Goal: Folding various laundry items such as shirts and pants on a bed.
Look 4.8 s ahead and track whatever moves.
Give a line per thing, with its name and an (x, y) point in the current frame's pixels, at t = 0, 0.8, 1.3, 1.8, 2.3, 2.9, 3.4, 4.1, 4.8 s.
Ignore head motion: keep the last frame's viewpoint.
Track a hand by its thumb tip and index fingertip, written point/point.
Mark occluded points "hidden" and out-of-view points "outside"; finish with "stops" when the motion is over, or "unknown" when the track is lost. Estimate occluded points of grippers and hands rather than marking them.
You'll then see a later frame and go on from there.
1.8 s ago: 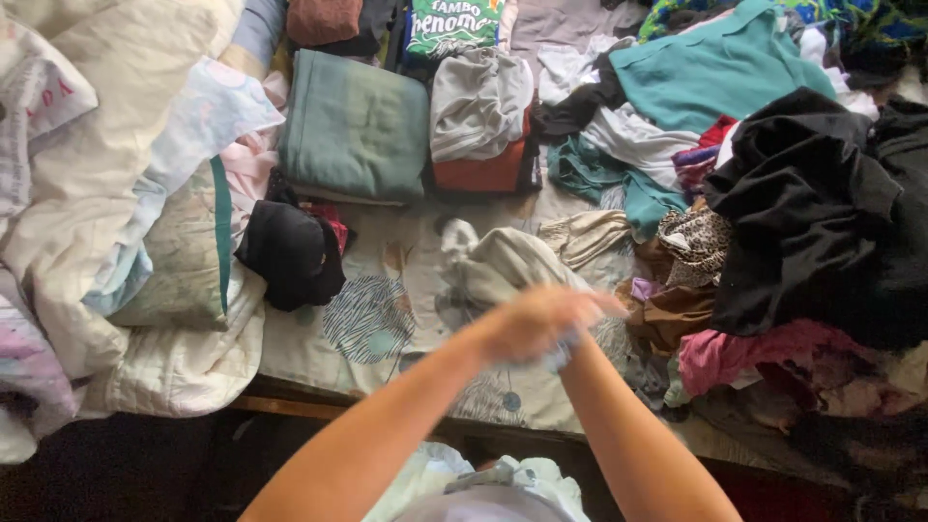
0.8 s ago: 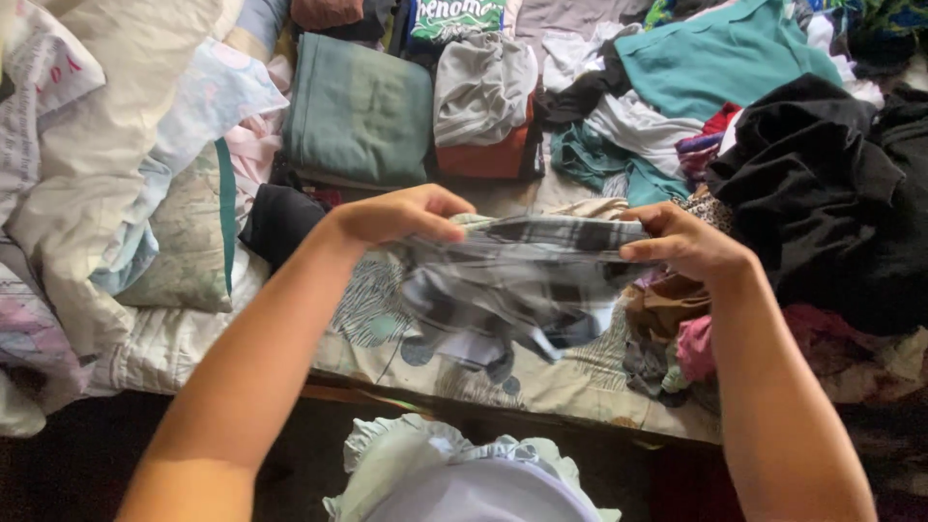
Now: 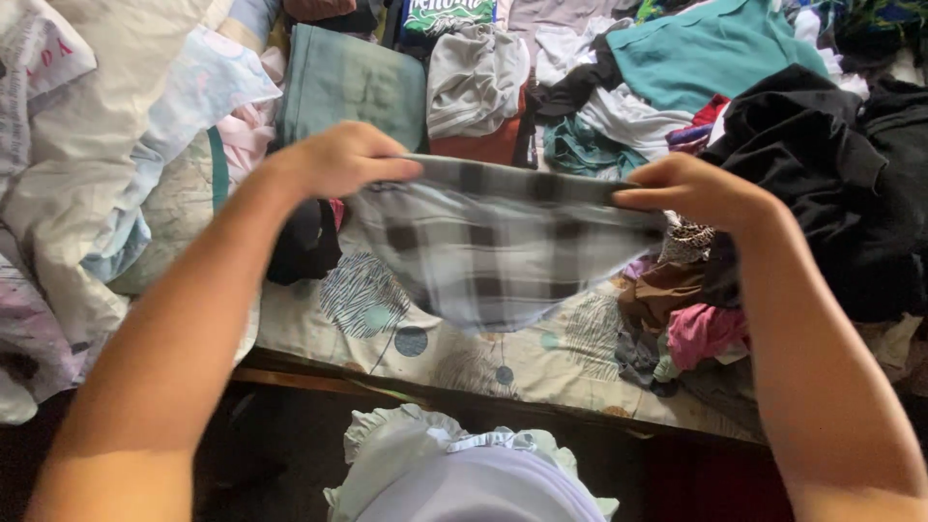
gray and black plaid shorts: (500, 239) (522, 227) (514, 226) (493, 231) (518, 233) (547, 161) (518, 208) (491, 285) (476, 186)
left hand: (421, 180)/(419, 190) (424, 159)/(425, 157) (490, 190)/(469, 190) (412, 168)/(403, 159) (387, 204)/(368, 195) (553, 162)/(546, 143) (496, 161)/(497, 143) (449, 290)/(442, 266) (433, 162)/(439, 163)
right hand: (614, 205)/(620, 220) (671, 184)/(687, 190) (601, 202)/(596, 171) (617, 204)/(628, 182) (665, 232)/(672, 219) (549, 158)/(574, 131) (589, 172)/(596, 138) (538, 297)/(538, 284) (509, 205)/(508, 198)

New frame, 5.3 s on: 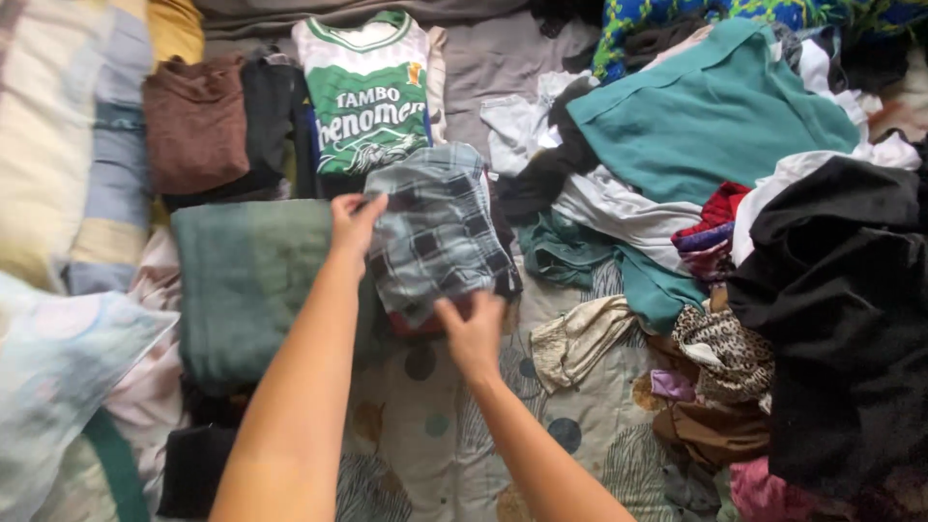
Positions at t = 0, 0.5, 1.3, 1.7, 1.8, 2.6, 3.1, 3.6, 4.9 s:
gray and black plaid shorts: (438, 235) (495, 227) (435, 248) (436, 251) stops
dark green underwear: (563, 249) (563, 249) (563, 249) (563, 249) (563, 249) (514, 422) (502, 437) (485, 428) (499, 452)
left hand: (381, 200)/(362, 194) (424, 218)/(415, 221) (441, 234)/(421, 194) (436, 226)/(410, 187) (437, 248)/(418, 213) (485, 391)/(499, 382) (406, 441)/(395, 414) (427, 498)/(415, 476) (462, 474)/(462, 447)
right hand: (441, 305)/(465, 294) (438, 247)/(447, 207) (434, 263)/(469, 225) (472, 248)/(488, 226) (520, 263)/(524, 252) (507, 448)/(509, 374) (594, 414)/(582, 388) (564, 458)/(568, 435) (533, 451)/(546, 448)

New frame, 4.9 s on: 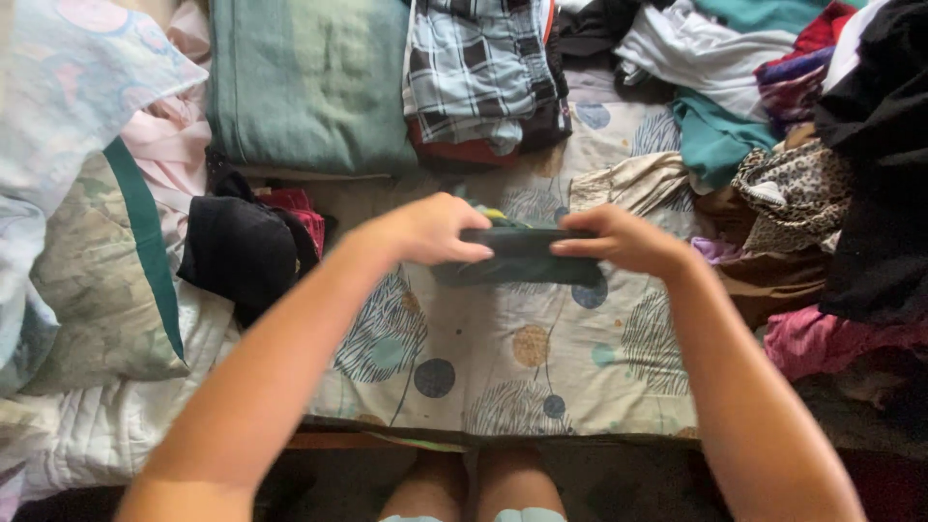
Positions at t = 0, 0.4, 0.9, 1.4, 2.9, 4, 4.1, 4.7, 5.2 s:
dark green underwear: (519, 254) (538, 219) (526, 259) (502, 272) (450, 240) (246, 367) (252, 372) (295, 406) (295, 406)
black T-shirt: (882, 145) (882, 145) (882, 145) (882, 145) (882, 145) (882, 145) (882, 145) (882, 145) (891, 179)
left hand: (482, 254)/(484, 236) (434, 197)/(421, 190) (414, 252)/(405, 238) (393, 327)/(390, 326) (428, 276)/(452, 240) (299, 351)/(228, 350) (304, 337)/(227, 340) (524, 271)/(515, 253) (759, 240)/(747, 232)
right hand: (556, 248)/(568, 253) (656, 192)/(659, 196) (654, 231)/(654, 223) (608, 312)/(616, 311) (476, 218)/(468, 214) (373, 303)/(376, 293) (377, 305)/(380, 295) (590, 264)/(589, 245) outside

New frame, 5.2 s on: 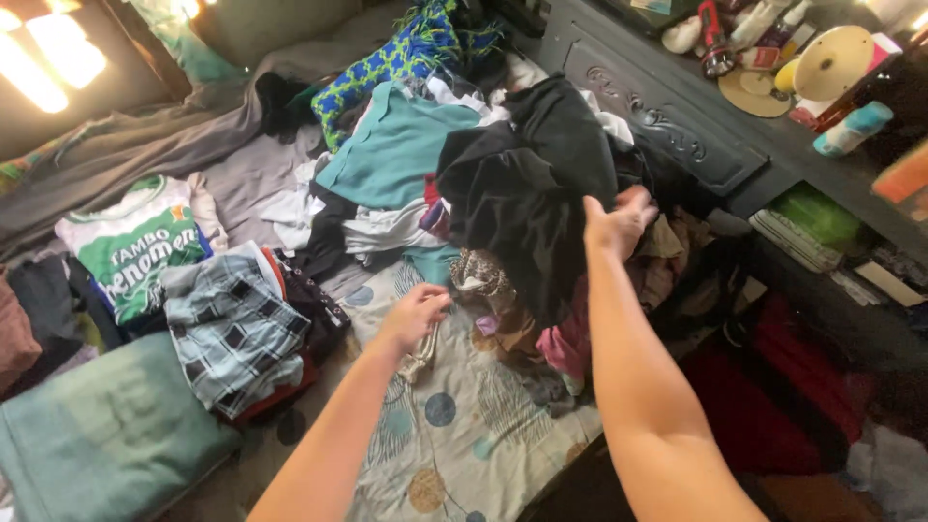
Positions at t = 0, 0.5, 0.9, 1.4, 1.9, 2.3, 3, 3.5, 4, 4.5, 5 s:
black T-shirt: (519, 203) (525, 196) (426, 258) (384, 345) (163, 470) (353, 426) (362, 396) (350, 377) (355, 388) (384, 397) (347, 386)
left hand: (442, 298)/(444, 294) (452, 270)/(461, 275) (396, 226)/(435, 227) (268, 331)/(303, 350) outside/(178, 485) outside outside/(360, 497) (383, 447)/(351, 438) (363, 450)/(357, 447) (324, 428)/(303, 411) (322, 408)/(299, 386)
right hand: (586, 200)/(609, 196) (529, 229)/(550, 195) (415, 391)/(391, 360) (467, 313)/(469, 283) (414, 473)/(387, 366) (463, 382)/(431, 382) (401, 480)/(414, 474) (371, 443)/(372, 422) (346, 445)/(365, 426) (395, 442)/(401, 438) (401, 490)/(408, 483)

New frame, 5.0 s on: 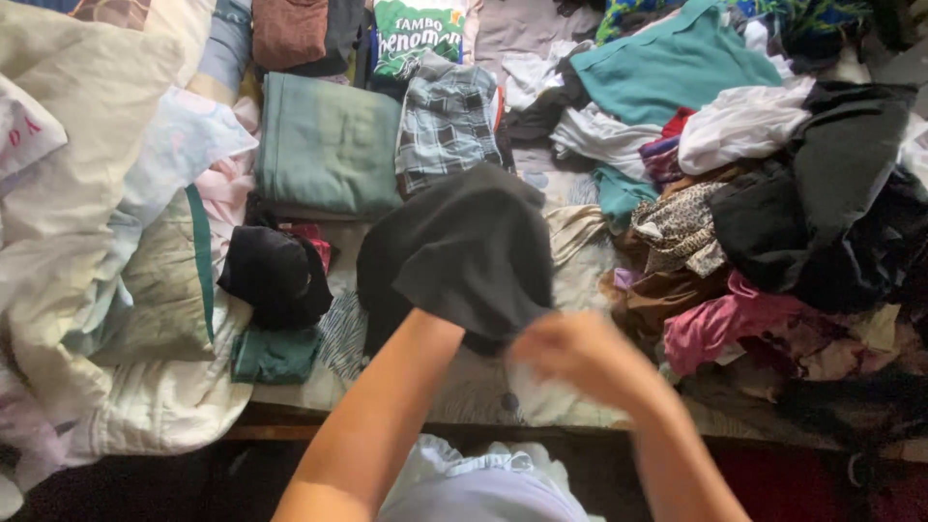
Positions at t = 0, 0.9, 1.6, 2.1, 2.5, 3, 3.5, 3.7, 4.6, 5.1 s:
black T-shirt: (461, 261) (496, 239) (512, 268) (514, 259) (555, 352) (517, 161) (540, 218) (517, 272) (490, 315) (505, 278)
left hand: (471, 248)/(463, 221) (383, 277)/(385, 259) (393, 273)/(404, 262) (458, 165)/(474, 160) (449, 162)/(466, 157) (168, 102)/(208, 98) (245, 112)/(259, 105) (315, 236)/(305, 225) (495, 304)/(486, 306) (467, 264)/(461, 220)
right hand: (524, 333)/(527, 334) (546, 348)/(541, 324) (690, 356)/(680, 318) (694, 273)/(679, 228) (593, 253)/(572, 215) unknown

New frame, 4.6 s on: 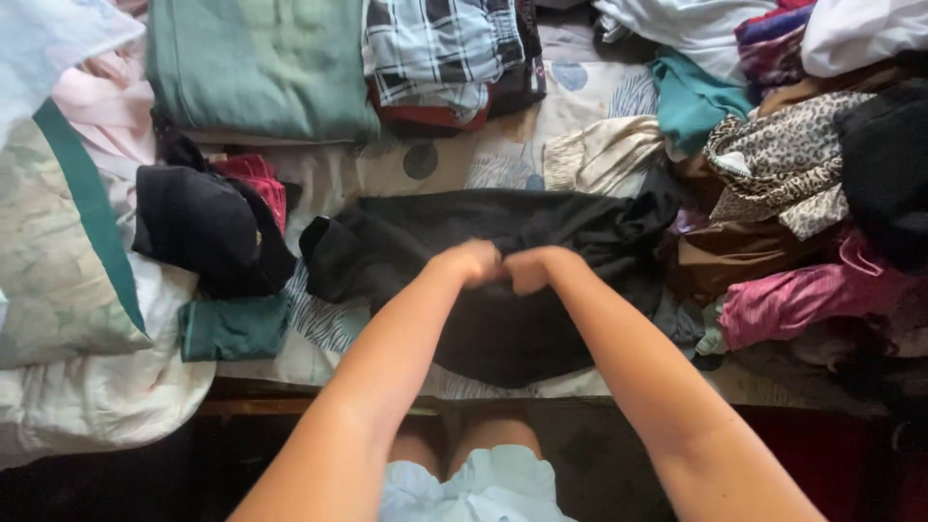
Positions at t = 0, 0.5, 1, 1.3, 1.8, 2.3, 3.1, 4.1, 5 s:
black T-shirt: (500, 283) (531, 298) (919, 163) outside outside outside (491, 262) (498, 244) (487, 227)
left hand: (508, 276)/(496, 275) (474, 274)/(466, 197) (641, 12)/outside unknown
right hand: (523, 291)/(508, 293) (676, 267)/(686, 211) outside outside unknown

